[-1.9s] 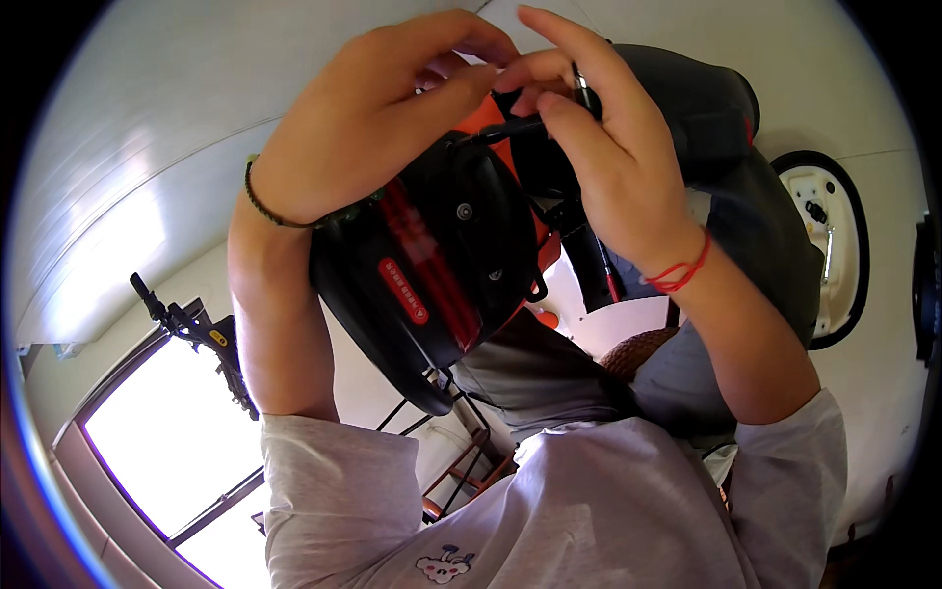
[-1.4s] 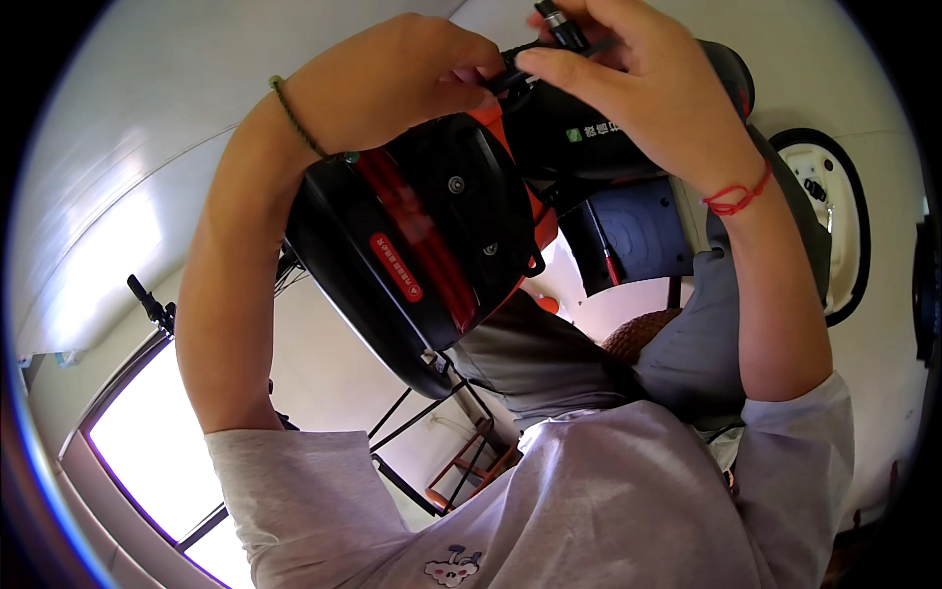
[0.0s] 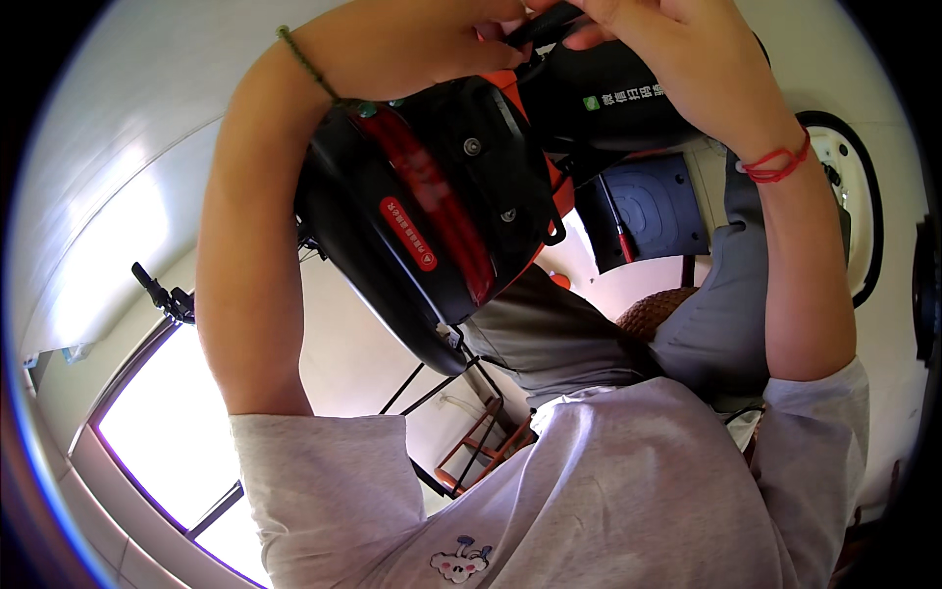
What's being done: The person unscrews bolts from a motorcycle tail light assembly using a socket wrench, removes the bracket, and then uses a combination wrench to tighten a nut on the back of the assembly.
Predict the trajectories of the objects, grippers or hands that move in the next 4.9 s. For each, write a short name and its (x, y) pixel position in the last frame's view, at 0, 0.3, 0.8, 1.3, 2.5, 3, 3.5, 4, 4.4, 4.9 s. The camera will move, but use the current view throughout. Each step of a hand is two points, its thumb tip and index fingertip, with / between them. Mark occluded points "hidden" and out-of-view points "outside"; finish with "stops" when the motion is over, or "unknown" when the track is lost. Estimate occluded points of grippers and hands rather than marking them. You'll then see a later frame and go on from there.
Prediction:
black L-shaped socket wrench: (548, 24) (546, 24) (523, 15) (529, 17) (526, 22) (542, 9) (553, 34) (536, 26) stops
left hand: (521, 65)/(494, 67) (513, 62)/(503, 58) (499, 54)/(495, 40) (522, 53)/(514, 41) (529, 57)/(516, 43) (515, 61)/(485, 51) (518, 74)/(513, 65) (529, 57)/(508, 43) (520, 60)/(495, 52) (512, 62)/(500, 58)
right hand: outside (581, 9)/outside (574, 11)/outside (556, 12)/(565, 6) (585, 8)/outside outside (600, 25)/(564, 7) (587, 29)/(583, 42) outside (546, 8)/outside

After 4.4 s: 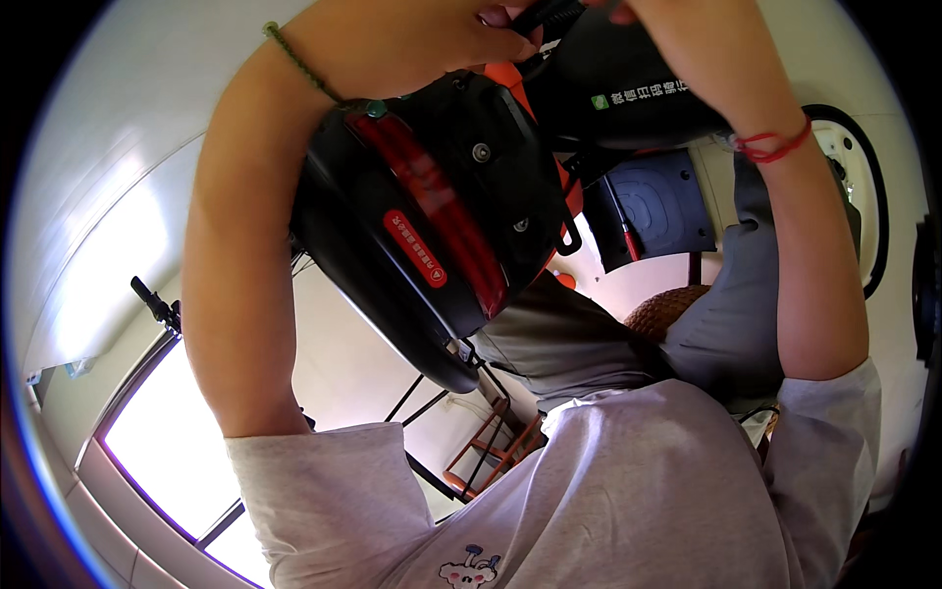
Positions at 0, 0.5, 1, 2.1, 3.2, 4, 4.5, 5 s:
black L-shaped socket wrench: (542, 12) (551, 15) (553, 15) (537, 12) (550, 11) (550, 13) (551, 1) (570, 16)
left hand: (531, 59)/(503, 51) (523, 62)/(508, 57) (566, 64)/(541, 64) (540, 52)/(525, 31) (537, 50)/(518, 33) (537, 71)/(523, 49) (530, 38)/(511, 14) (541, 55)/(537, 40)
right hand: outside (564, 3)/outside outside (606, 12)/outside (616, 13)/outside outside outside outside

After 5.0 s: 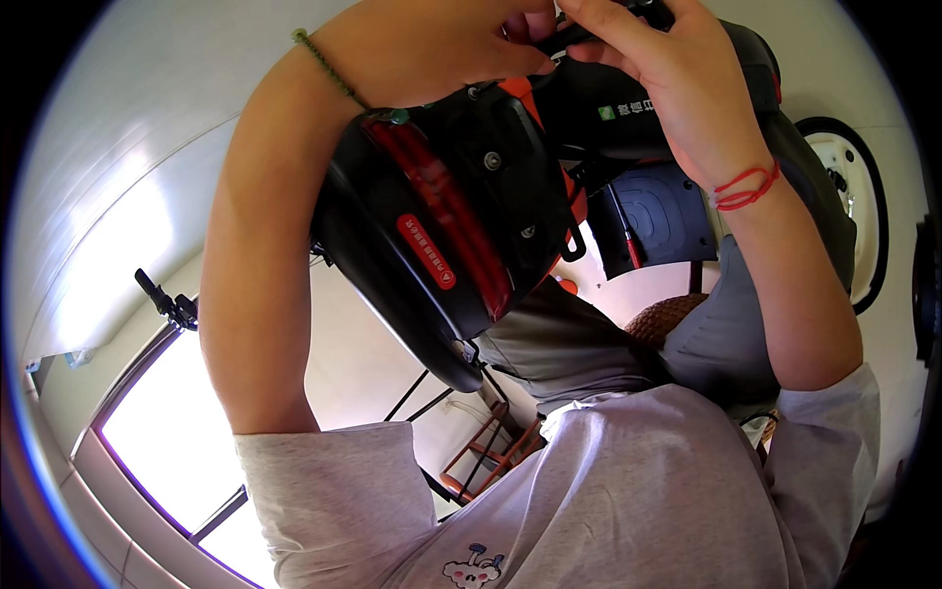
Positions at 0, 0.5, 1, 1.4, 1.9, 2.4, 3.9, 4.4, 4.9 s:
black L-shaped socket wrench: (581, 29) (577, 34) (590, 58) (582, 56) (585, 61) (582, 74) (599, 28) (577, 20) (584, 25)
left hand: (553, 67)/(549, 52) (553, 69)/(544, 63) (538, 83)/(539, 83) (551, 88)/(549, 83) (546, 87)/(564, 84) (557, 90)/(545, 85) (539, 90)/(534, 74) (533, 75)/(525, 69) (543, 79)/(536, 57)
right hand: (571, 1)/(572, 7) (607, 8)/(582, 15) (615, 18)/(599, 87) (616, 36)/(581, 55) (624, 42)/(582, 61) (614, 55)/(596, 84) (562, 18)/(574, 29) (561, 34)/(546, 25) (567, 32)/outside

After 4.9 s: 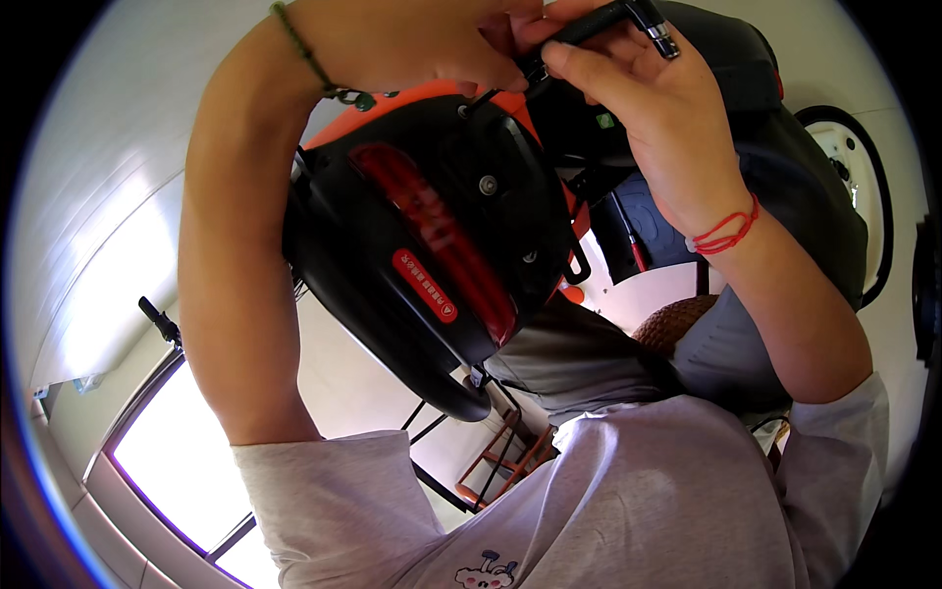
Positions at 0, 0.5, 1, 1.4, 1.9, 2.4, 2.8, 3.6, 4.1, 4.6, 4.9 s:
black L-shaped socket wrench: (577, 31) (572, 33) (565, 42) (563, 41) (561, 57) (554, 44) (563, 54) (553, 47) (544, 54) (558, 46) (550, 42)
left hand: (536, 93)/(527, 69) (512, 93)/(504, 85) (459, 96)/(455, 111) (470, 83)/(441, 120) (471, 84)/(434, 119) (463, 82)/(442, 119) (467, 83)/(449, 118) (467, 81)/(439, 116) stops
right hand: (559, 40)/(544, 6) (534, 52)/(527, 41) (537, 48)/(525, 28) (530, 57)/(520, 24) (531, 79)/(516, 56) (549, 61)/(541, 32) (563, 62)/(554, 47) (579, 46)/(571, 16) (553, 52)/(553, 21) (549, 54)/(545, 33) (545, 52)/(544, 18)

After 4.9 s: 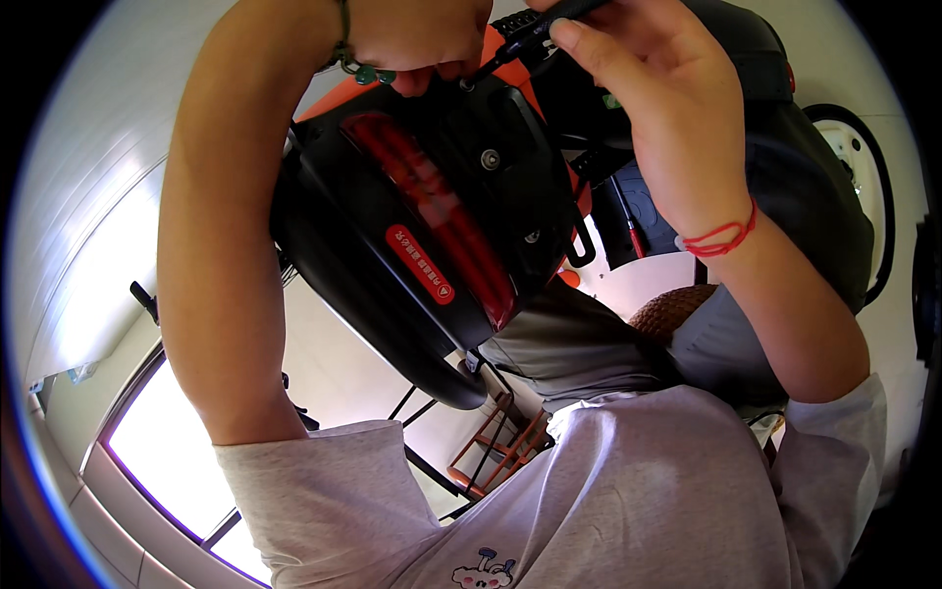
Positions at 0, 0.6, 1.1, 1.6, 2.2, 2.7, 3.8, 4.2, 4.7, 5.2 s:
black L-shaped socket wrench: (559, 15) (566, 30) (551, 129) (569, 94) (665, 97) (720, 455) (601, 450) (625, 429) (576, 449) (544, 428)
black tail light assembly with red lens: (449, 211) (449, 211) (444, 211) (460, 204) (542, 230) (615, 477) (560, 423) (608, 387) (612, 402) (552, 401)
left hand: (471, 52)/(440, 86) (478, 64)/(437, 94) (466, 81)/(450, 65) (478, 78)/(447, 86) (566, 47)/(519, 26) (583, 354)/(593, 341) (502, 340)/(501, 326) (609, 304)/(610, 302) (630, 288)/(629, 280) (609, 290)/(611, 285)
right hand: (554, 23)/outside (589, 4)/outside (512, 189)/(535, 166) (525, 168)/(521, 147) (618, 178)/(634, 158) (687, 472)/(705, 468) (607, 440)/(612, 446) (635, 426)/(643, 396) (587, 458)/(606, 442) (560, 426)/(569, 403)

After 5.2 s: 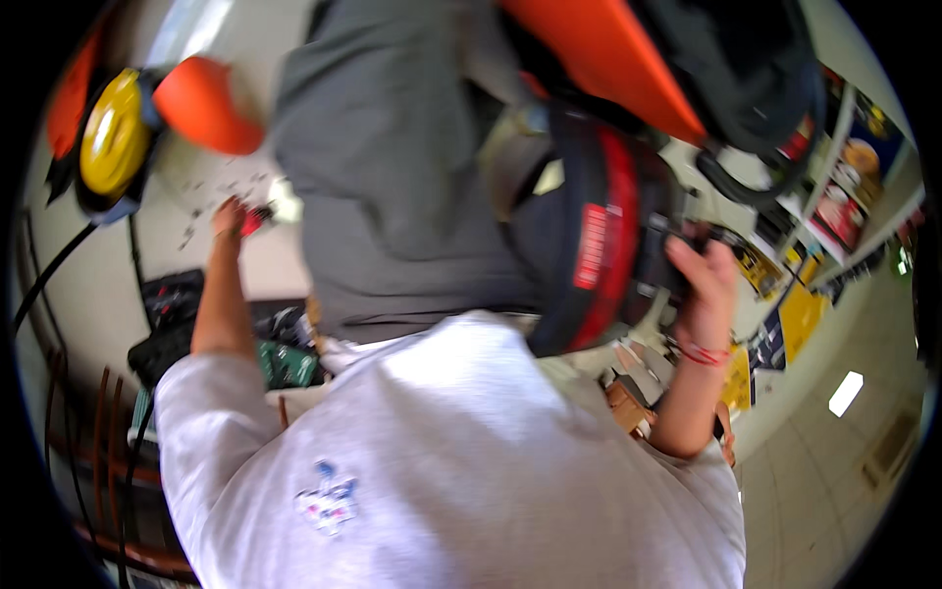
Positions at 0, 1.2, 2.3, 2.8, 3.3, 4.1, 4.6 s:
black L-shaped socket wrench: (704, 239) (719, 292) (632, 276) (640, 313) (627, 370) (569, 401) (576, 381)
black tail light assembly with red lens: (618, 236) (651, 314) (476, 370) (474, 385) (282, 401) (321, 371) (335, 356)
left hand: (235, 200)/(236, 196) (589, 432)/(620, 272) (438, 384)/(486, 379) (449, 409)/(459, 391) (356, 448)/(333, 420) (360, 490)/(325, 401) (368, 476)/(345, 378)
right hand: (677, 247)/(678, 228) (689, 323)/(705, 298) (664, 283)/(641, 261) (677, 328)/(657, 308) (678, 397)/(662, 380) (595, 410)/(599, 413) (612, 392)/(602, 378)

